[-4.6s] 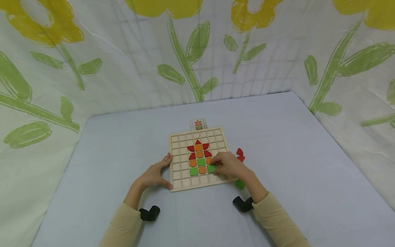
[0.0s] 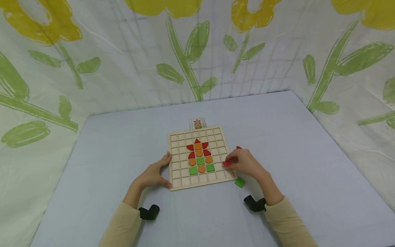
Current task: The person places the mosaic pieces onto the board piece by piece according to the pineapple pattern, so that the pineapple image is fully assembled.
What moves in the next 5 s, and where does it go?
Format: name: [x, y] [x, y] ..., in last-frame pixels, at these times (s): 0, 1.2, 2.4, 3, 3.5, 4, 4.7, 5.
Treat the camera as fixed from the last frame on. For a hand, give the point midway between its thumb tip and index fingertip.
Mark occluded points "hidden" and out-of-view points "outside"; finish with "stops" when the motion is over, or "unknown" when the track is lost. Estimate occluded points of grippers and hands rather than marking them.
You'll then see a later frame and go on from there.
red quarter-circle tile: [226, 164] [195, 178] stops
green square tile: [240, 182] [240, 182] [240, 182] [240, 182] [240, 181] [235, 172] [209, 176] [204, 177]
right hand: [224, 166] [192, 181] [192, 180] [229, 171] [236, 184] [229, 173] [203, 178] [198, 181]

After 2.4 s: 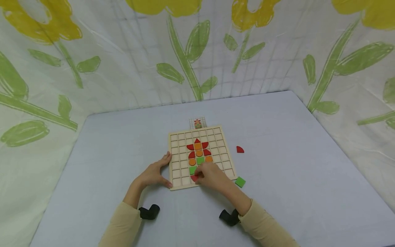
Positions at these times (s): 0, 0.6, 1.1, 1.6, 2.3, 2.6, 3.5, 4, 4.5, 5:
green square tile: [240, 182] [240, 182] [240, 181] [235, 171] [209, 175] [204, 177] stops
right hand: [192, 179] [229, 170] [236, 184] [229, 173] [203, 177] [198, 180] [200, 178] [226, 150] [239, 149] [238, 155]

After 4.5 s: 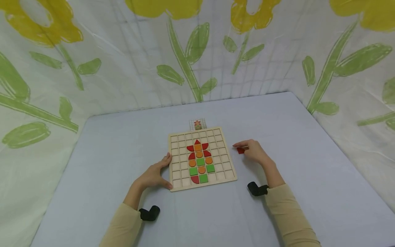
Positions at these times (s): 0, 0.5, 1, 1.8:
right hand: [239, 149] [238, 156] [236, 159] unknown

